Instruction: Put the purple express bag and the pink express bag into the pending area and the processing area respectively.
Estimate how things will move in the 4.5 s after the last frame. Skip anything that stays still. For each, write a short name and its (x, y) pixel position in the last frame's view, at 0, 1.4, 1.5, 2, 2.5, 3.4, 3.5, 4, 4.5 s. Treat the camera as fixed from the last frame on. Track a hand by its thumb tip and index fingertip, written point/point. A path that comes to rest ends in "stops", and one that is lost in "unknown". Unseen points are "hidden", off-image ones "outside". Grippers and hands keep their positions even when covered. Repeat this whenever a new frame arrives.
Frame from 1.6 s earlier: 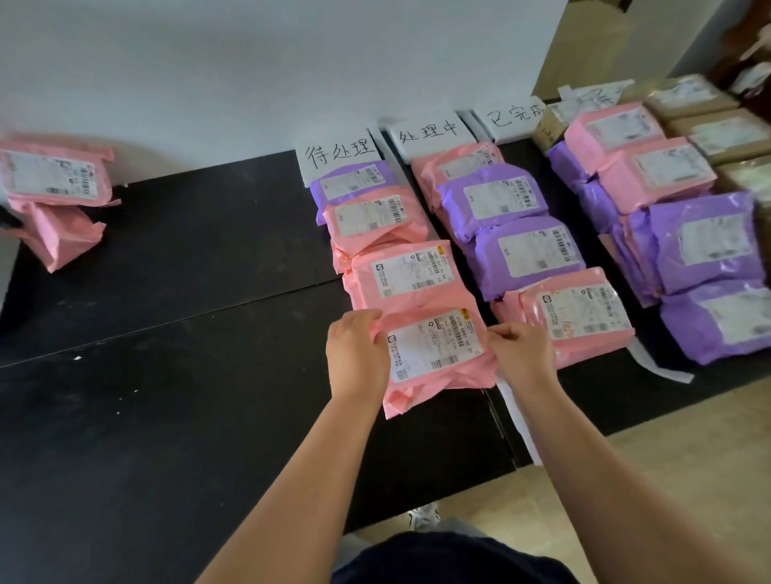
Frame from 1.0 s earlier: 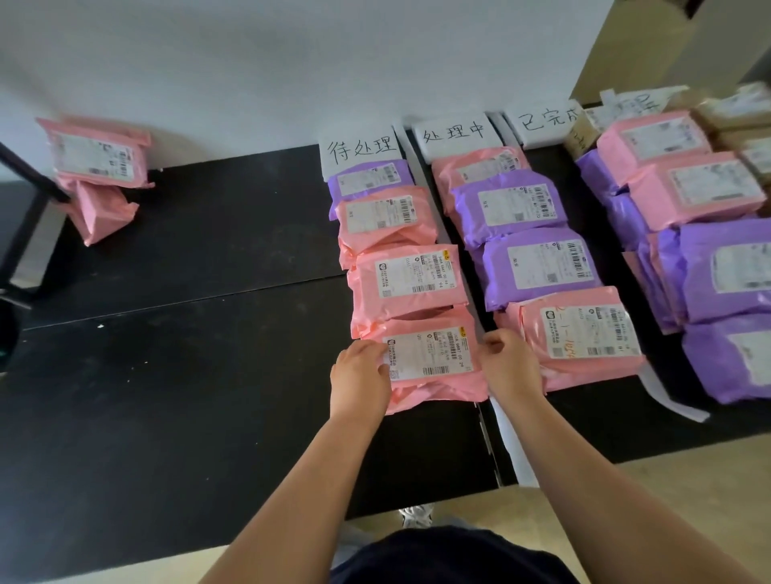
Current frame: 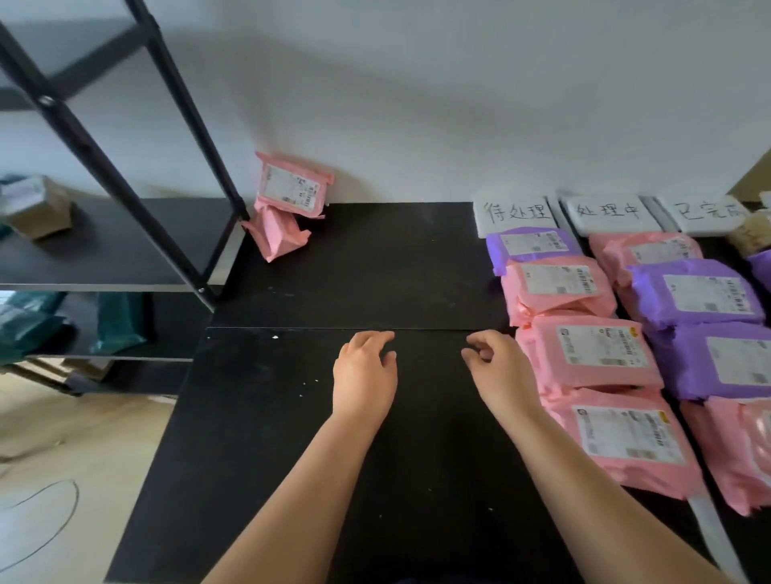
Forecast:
pink express bag with orange handwriting: (292, 187) (289, 185) (291, 185) (293, 189) (313, 248) (389, 434) (390, 433) (405, 449) (406, 422)
left hand: (386, 348)/(385, 327) (263, 193)/(257, 179) (265, 193)/(258, 178) (263, 192)/(261, 183) (269, 241)/(264, 236) (339, 449)/(338, 471) (339, 436)/(334, 449) (372, 455)/(371, 437) (370, 422)/(373, 421)
right hand: (464, 349)/(468, 334) (313, 197)/(327, 188) (312, 199)/(319, 191) (319, 200)/(323, 189) (332, 260)/(354, 241) (429, 426)/(434, 390) (435, 425)/(452, 390) (422, 457)/(435, 447) (441, 425)/(440, 428)

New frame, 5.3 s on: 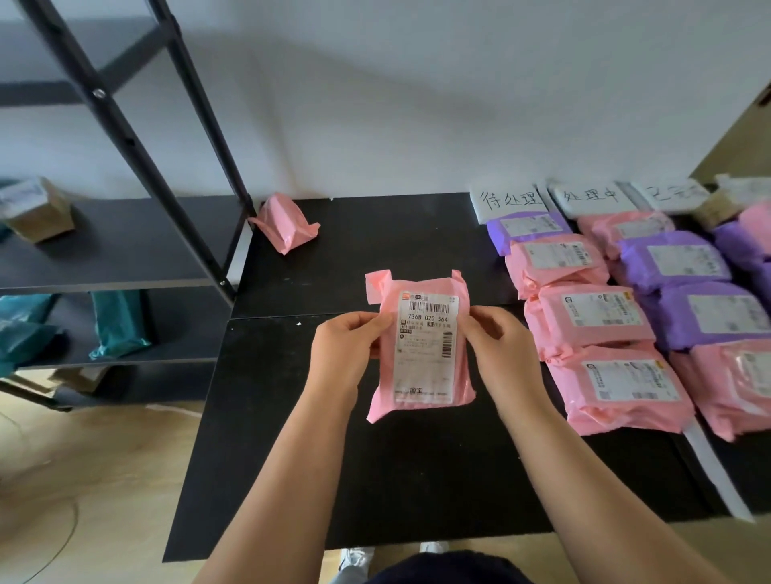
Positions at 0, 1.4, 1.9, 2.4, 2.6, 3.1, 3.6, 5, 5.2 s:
pink express bag with orange handwriting: (424, 346) (427, 318) (408, 328) (408, 334) (408, 333) (397, 314) (408, 291) (598, 400) (719, 462)
left hand: (389, 315)/(390, 320) (390, 292)/(390, 301) (367, 305)/(369, 311) (370, 317)/(369, 319) (369, 318)/(368, 324) (364, 317)/(365, 312) (374, 305)/(370, 303) (540, 331)/(511, 296) (647, 388)/(605, 365)
right hand: (461, 312)/(464, 309) (471, 276)/(471, 290) (445, 288)/(447, 303) (438, 293)/(439, 304) (439, 295)/(438, 306) (441, 319)/(433, 310) (441, 312)/(442, 311) (694, 426)/(684, 429) outside

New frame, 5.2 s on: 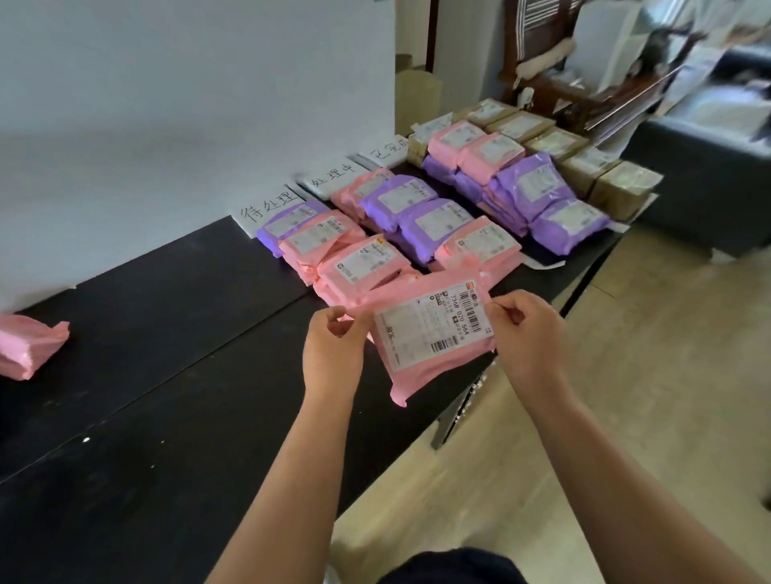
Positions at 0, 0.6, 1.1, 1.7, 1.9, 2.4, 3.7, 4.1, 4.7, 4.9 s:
pink express bag with orange handwriting: (431, 328) (550, 272) (569, 212) (587, 187) (580, 187) (574, 186) hidden hidden hidden hidden
left hand: (367, 306)/(343, 306) (507, 280)/(502, 278) (537, 217)/(535, 217) (574, 198)/(579, 201) (575, 199)/(574, 210) (577, 200)/(555, 201) (369, 398)/(321, 397) (237, 415)/(185, 416) (53, 404)/(16, 400) outside
right hand: (493, 308)/(489, 315) (603, 270)/(596, 271) (613, 220)/(607, 208) (614, 190)/(606, 181) (603, 188)/(595, 180) (595, 185)/(588, 178) (408, 360)/(390, 331) (280, 376)/(262, 347) (122, 358)/(110, 337) (78, 356)/(75, 336)

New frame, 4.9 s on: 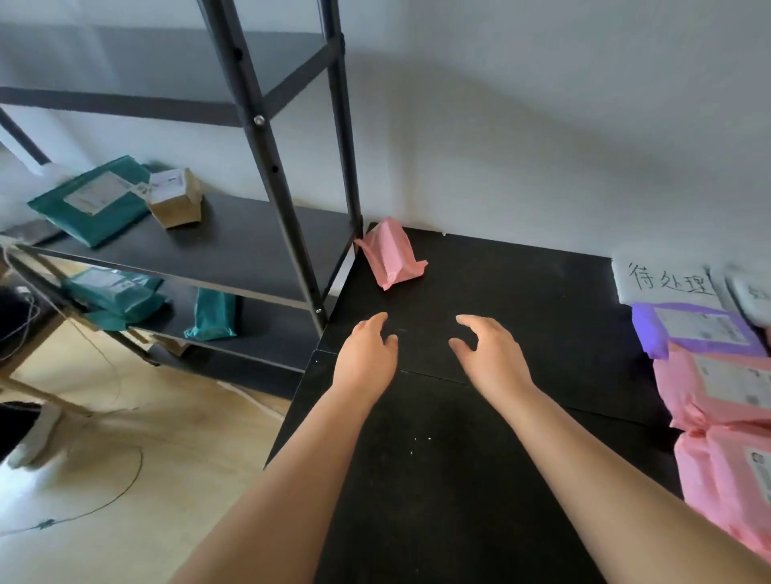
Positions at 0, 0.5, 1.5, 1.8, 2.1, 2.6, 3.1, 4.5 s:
pink express bag with blue-marked label: (390, 253) (390, 253) (411, 263) (433, 286) (466, 322) (528, 447) (545, 502) (568, 510)
left hand: (390, 331)/(380, 306) (384, 274)/(383, 261) (402, 263)/(404, 270) (413, 280)/(418, 261) (446, 307)/(443, 308) (515, 406)/(511, 410) (512, 465)/(514, 474) (522, 575)/(530, 542)
right hand: (452, 338)/(458, 314) (414, 271)/(419, 254) (423, 269)/(420, 282) (455, 267)/(449, 275) (499, 287)/(490, 301) (608, 450)/(612, 424) (625, 529)/(619, 545) (737, 556)/(733, 555)

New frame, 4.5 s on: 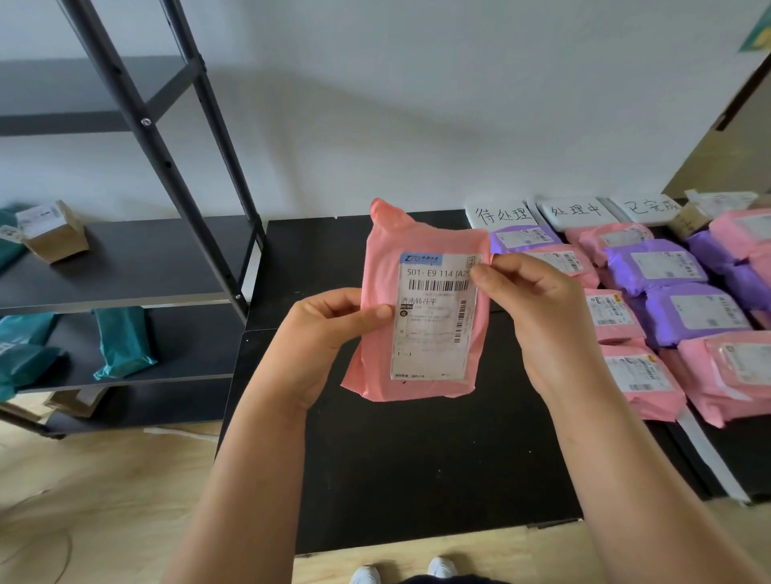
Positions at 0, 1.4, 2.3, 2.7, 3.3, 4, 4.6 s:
pink express bag with blue-marked label: (425, 311) (440, 323) (650, 439) outside outside (748, 280) (730, 293)
left hand: (388, 313)/(394, 308) (395, 313)/(399, 318) (625, 430)/(626, 415) outside (753, 343)/(734, 336) (708, 282)/(700, 283) (701, 303)/(693, 309)
right hand: (476, 268)/(473, 266) (481, 295)/(477, 309) (709, 417)/(707, 392) outside outside outside/(770, 281) (759, 306)/(752, 287)

